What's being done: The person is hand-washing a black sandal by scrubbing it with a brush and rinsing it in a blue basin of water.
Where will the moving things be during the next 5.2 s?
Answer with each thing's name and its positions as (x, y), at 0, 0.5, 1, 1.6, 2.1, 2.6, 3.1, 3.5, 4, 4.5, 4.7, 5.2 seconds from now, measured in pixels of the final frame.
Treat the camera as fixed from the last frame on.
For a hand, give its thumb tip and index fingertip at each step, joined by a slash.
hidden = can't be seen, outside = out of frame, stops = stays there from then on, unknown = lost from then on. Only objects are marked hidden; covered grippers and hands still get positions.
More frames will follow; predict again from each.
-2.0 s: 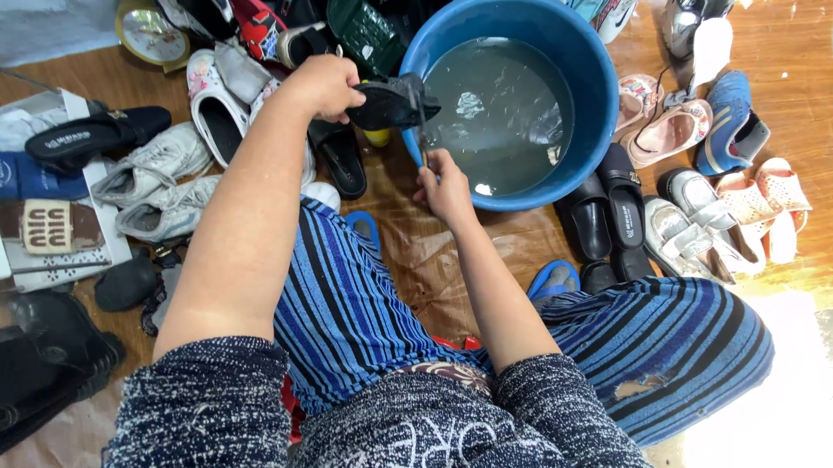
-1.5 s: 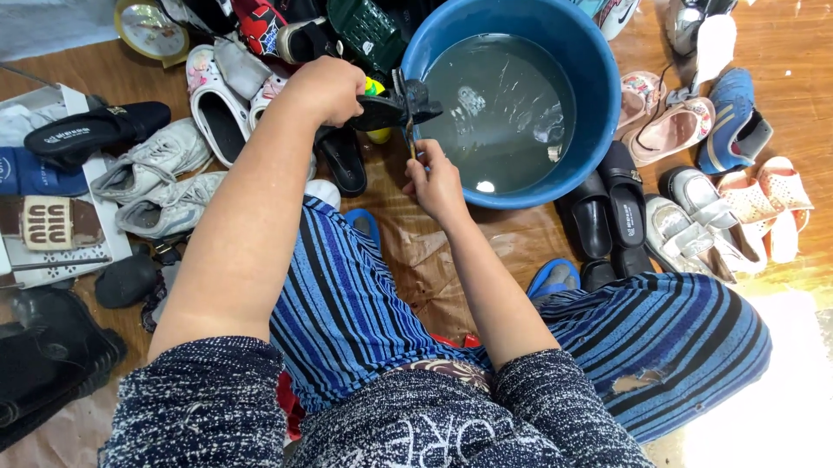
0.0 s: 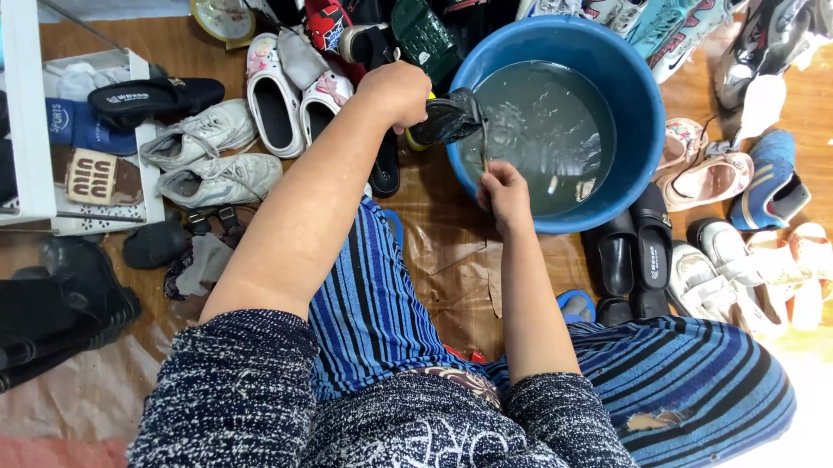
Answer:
black slide sandal: (440, 120) (443, 118) (442, 119) (448, 120) (455, 120) (445, 130) (441, 132) (446, 133) (452, 136) (453, 140) stops
thin scrubbing brush: (484, 143) (486, 152) (493, 155) (502, 158) (501, 146) (486, 161) (475, 165) (480, 158) (470, 149) (477, 152) (501, 166) (505, 167)
left hand: (407, 112)/(402, 122) (406, 114)/(400, 119) (398, 119)/(396, 116) (400, 123)/(405, 118) (435, 108)/(407, 97) (415, 106)/(414, 88) (404, 118)/(402, 102) (411, 125)/(405, 110) (413, 121)/(417, 110) (410, 120)/(419, 114) (409, 121)/(420, 115) (407, 126)/(417, 119)
right hand: (486, 177)/(486, 170) (487, 183)/(486, 175) (496, 178)/(495, 168) (506, 184)/(503, 180) (509, 174)/(506, 172) (496, 187)/(495, 182) (482, 191)/(482, 182) (487, 188)/(488, 181) (477, 183)/(476, 175) (488, 183)/(486, 176) (510, 192)/(508, 188) (515, 195)/(510, 188)

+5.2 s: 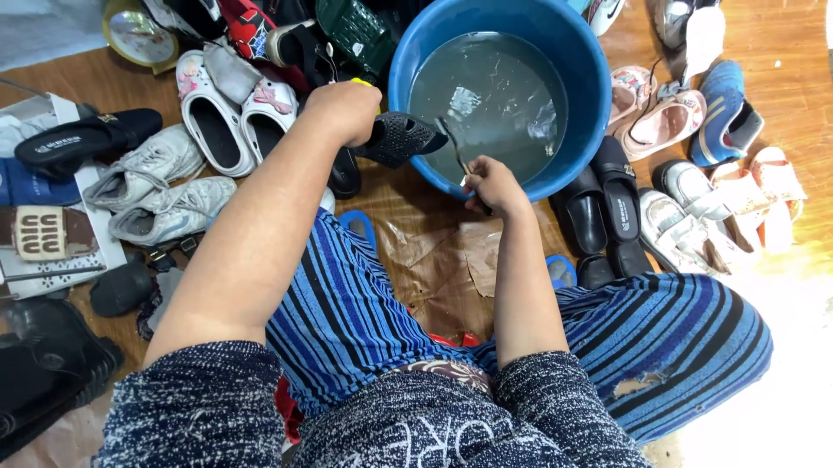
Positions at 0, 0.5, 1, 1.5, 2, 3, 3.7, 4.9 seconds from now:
black slide sandal: (397, 139) (399, 141) (401, 143) (403, 143) (403, 138) (448, 157) (492, 129) (611, 166)
thin scrubbing brush: (458, 155) (444, 145) (455, 155) (447, 150) (426, 146) (466, 63) (487, 34) hidden
left hand: (350, 130)/(359, 121) (364, 132)/(375, 123) (363, 132)/(372, 126) (356, 136)/(361, 131) (352, 126)/(358, 121) (458, 103)/(465, 102) (476, 99)/(498, 58) (463, 166)/(466, 170)
right hand: (473, 181)/(467, 174) (459, 169)/(457, 169) (459, 180)/(461, 178) (460, 182)/(460, 176) (447, 181)/(442, 170) (456, 131)/(461, 104) (517, 110)/(516, 98) (645, 178)/(642, 175)

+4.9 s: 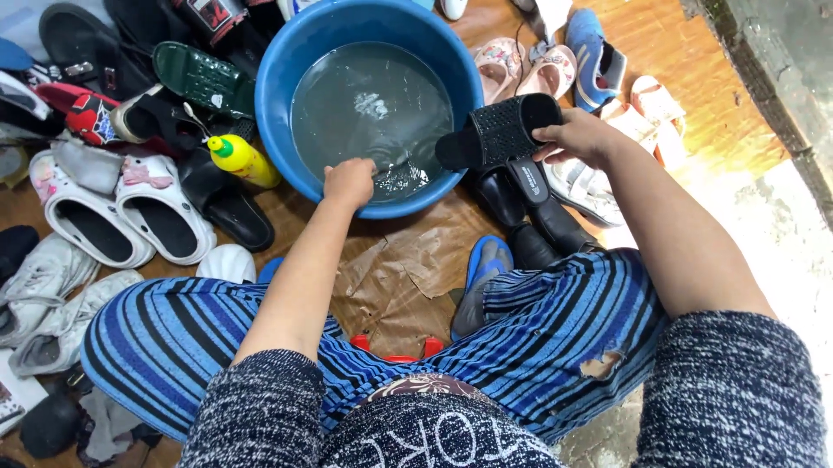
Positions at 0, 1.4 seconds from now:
left hand: (365, 174)/(372, 175) (459, 179)/(459, 158)
right hand: (534, 134)/(533, 130) (542, 160)/(535, 157)

